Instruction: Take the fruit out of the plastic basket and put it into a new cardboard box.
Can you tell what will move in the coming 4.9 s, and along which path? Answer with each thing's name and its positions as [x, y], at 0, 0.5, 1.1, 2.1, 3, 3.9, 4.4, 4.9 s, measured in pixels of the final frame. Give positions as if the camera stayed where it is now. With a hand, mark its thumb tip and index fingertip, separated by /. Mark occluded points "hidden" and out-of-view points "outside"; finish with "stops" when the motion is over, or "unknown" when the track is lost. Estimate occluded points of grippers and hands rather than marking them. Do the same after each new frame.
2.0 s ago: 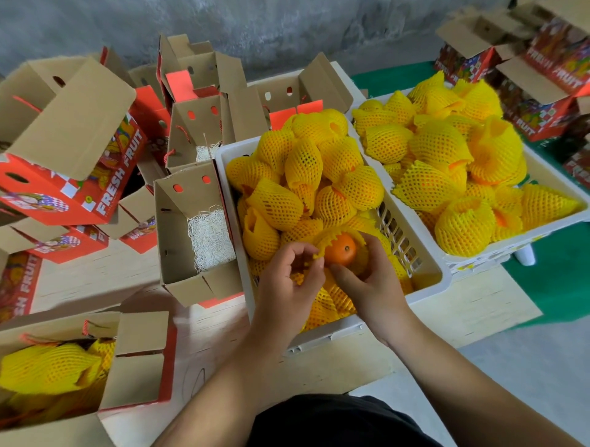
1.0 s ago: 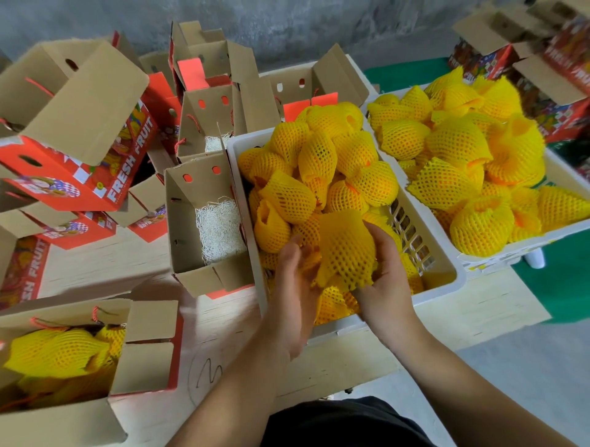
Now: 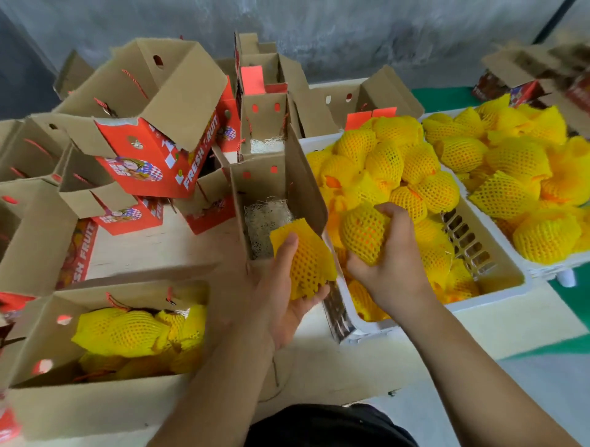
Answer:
orange in yellow foam net: [304, 258] [121, 292] [114, 306] [162, 313] [117, 342] [167, 331] [165, 330] [160, 330]
orange in yellow foam net: [365, 232] [140, 296] [166, 325] hidden [163, 327] hidden hidden [186, 322]
left hand: [301, 239]/[312, 245] [75, 282]/[105, 272] [88, 322]/[84, 298] [115, 343]/[120, 343] [55, 340]/[67, 345] [126, 345]/[122, 358] [135, 339]/[153, 333] [132, 335]/[133, 343]
right hand: [346, 253]/[379, 208] [117, 309]/[163, 271] [165, 336]/[165, 301] [109, 335]/[139, 295] [111, 359]/[103, 335] [168, 350]/[181, 302] [155, 346]/[176, 307] [155, 364]/[179, 322]

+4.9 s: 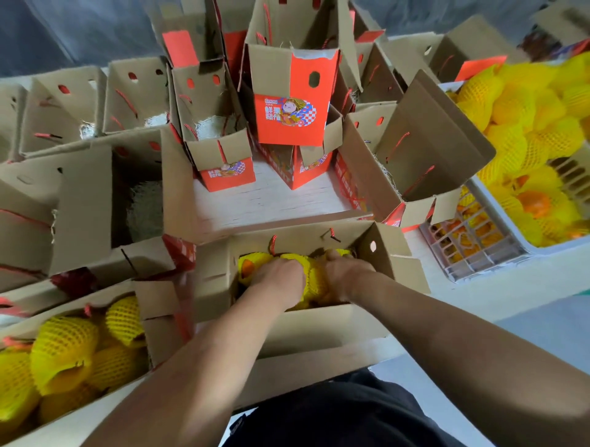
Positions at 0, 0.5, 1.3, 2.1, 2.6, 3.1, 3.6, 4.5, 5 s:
orange in yellow foam net: [334, 264] [332, 271] [334, 265] [367, 262] stops
yellow foam net sleeve: hidden hidden hidden [505, 146] [505, 146] [505, 146] [504, 146] [558, 175] [545, 173]
left hand: [296, 275]/[293, 283] [273, 287]/[273, 274] [299, 275]/[295, 274] [353, 255]/[348, 263] [532, 181]/[532, 183] [528, 213]/[508, 194] [524, 220]/[499, 192] [569, 178]/[538, 175] [556, 184]/[536, 191]
right hand: [319, 300]/[321, 265] [345, 256]/[324, 237] [329, 278]/[330, 278] [429, 232]/[406, 218] [534, 214]/[526, 193] [527, 216]/[520, 192] [493, 171]/[493, 154] [564, 167]/[556, 187] [553, 178]/[546, 170]

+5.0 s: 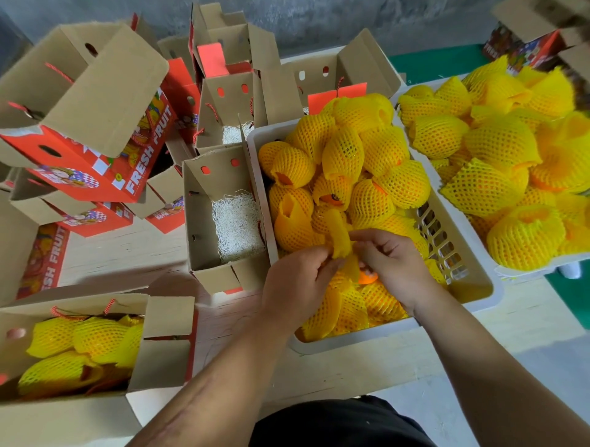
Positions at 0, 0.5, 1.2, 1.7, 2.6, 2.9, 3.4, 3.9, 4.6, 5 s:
orange: [366, 275] [366, 275] [335, 279] [347, 266] [340, 268] [336, 257] [283, 261] [259, 282] [91, 336] outside
yellow foam net sleeve: [341, 241] [343, 246] [332, 241] [329, 246] [329, 252] [332, 254] [280, 260] [257, 283] [88, 338] outside
orange in yellow foam net: [321, 314] [321, 314] [321, 314] [321, 314] [321, 314] [321, 314] [321, 314] [317, 312] [170, 327] [70, 322]
left hand: [343, 258]/[330, 264] [329, 248]/[322, 254] [327, 246]/[320, 239] [327, 253]/[328, 247] [326, 256]/[330, 249] [338, 277]/[339, 267] [298, 244]/[293, 226] [276, 261]/[274, 247] [135, 308]/[158, 289] outside
right hand: [358, 246]/[346, 236] [354, 246]/[369, 256] [328, 302]/[351, 235] [329, 272]/[371, 229] [331, 282]/[347, 237] [333, 272]/[354, 232] [309, 306]/[334, 236] [335, 326]/[307, 286] [165, 360]/[183, 288] [67, 342]/[105, 301]

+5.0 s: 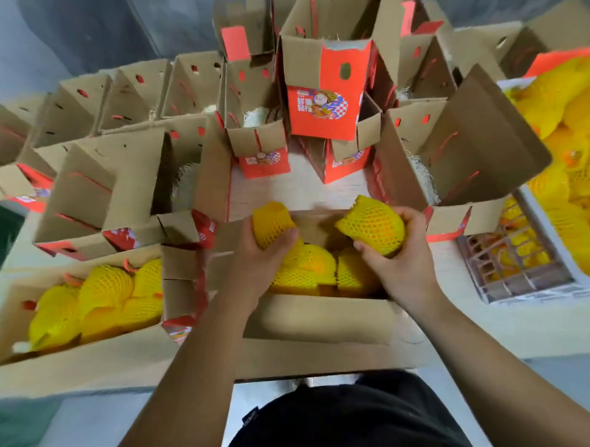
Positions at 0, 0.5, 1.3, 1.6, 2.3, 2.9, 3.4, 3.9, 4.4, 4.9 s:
orange: [275, 229] [322, 269] [300, 273] stops
yellow foam net sleeve: [275, 229] [322, 269] [300, 273] stops
orange in yellow foam net: [372, 226] [356, 225] [352, 229] [371, 220] [366, 222] [360, 277] [353, 281] [352, 254] stops
left hand: [295, 231]/[278, 215] [329, 293]/[340, 269] [277, 282]/[296, 255] [334, 262]/[328, 260] [349, 272]/[352, 266] [342, 275]/[349, 256] [337, 280]/[334, 279] [304, 278]/[304, 262] [293, 289]/[287, 264] [296, 261]/[299, 248]
right hand: [354, 246]/[387, 215] [347, 248]/[376, 211] [345, 250]/[375, 219] [360, 235]/[397, 211] [354, 242]/[389, 212] [373, 288]/[374, 264] [374, 278]/[359, 259] [341, 290]/[348, 275] [343, 292]/[332, 269] [321, 295]/[323, 271]

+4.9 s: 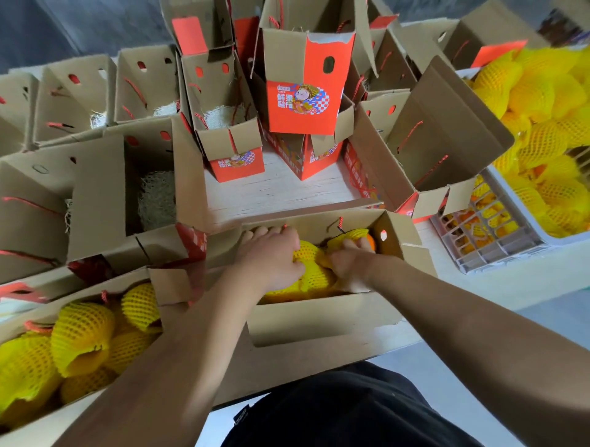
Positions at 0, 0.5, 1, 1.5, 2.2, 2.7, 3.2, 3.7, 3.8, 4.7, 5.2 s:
orange in yellow foam net: [348, 249] [330, 260] [328, 262] [336, 267] [349, 259] [349, 242] [355, 245] [346, 240] [344, 239] [344, 248] [355, 241]
left hand: [299, 262]/[298, 248] [335, 283]/[322, 244] [322, 255]/[329, 237] [348, 270]/[338, 243] [341, 259]/[336, 249] [352, 265]/[340, 246] [349, 260]/[339, 243] [366, 271]/[357, 252] [370, 274]/[360, 248] [289, 280]/[295, 265] [342, 240]/[339, 252]
right hand: [326, 292]/[322, 268] [335, 260]/[333, 248] [341, 252]/[333, 246] [344, 249]/[339, 245] [365, 261]/[348, 232] [364, 257]/[363, 228] [362, 262]/[353, 225] [370, 241]/[362, 228] [366, 250]/[356, 229] [350, 265]/[347, 245] [365, 258]/[358, 251]

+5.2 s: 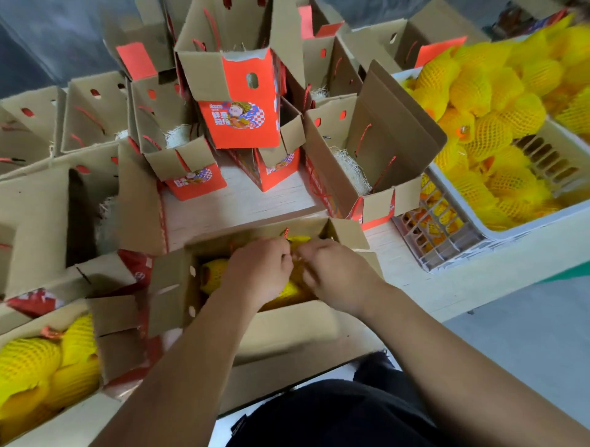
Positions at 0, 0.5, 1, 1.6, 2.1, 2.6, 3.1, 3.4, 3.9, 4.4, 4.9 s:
orange in yellow foam net: hidden hidden [514, 181] [526, 178] [534, 153] [477, 170] [259, 259] [232, 276] [254, 267] stops
left hand: [285, 252]/[282, 263] [495, 171]/[494, 170] [500, 203]/[462, 183] [513, 194]/[469, 185] [563, 158]/[521, 148] [494, 176]/[456, 158] [221, 265]/[224, 256] [214, 290]/[213, 267] [253, 257]/[242, 244] [481, 198]/[485, 199] [474, 211]/[474, 172]
right hand: [305, 268]/[300, 261] [503, 176]/[503, 172] [502, 193]/[519, 169] [515, 195]/[523, 165] [531, 182]/[542, 126] [472, 196]/[479, 144] [270, 284]/[251, 231] [241, 304]/[224, 251] [322, 226]/[310, 217] [495, 171]/[492, 157] [496, 188]/[497, 161]

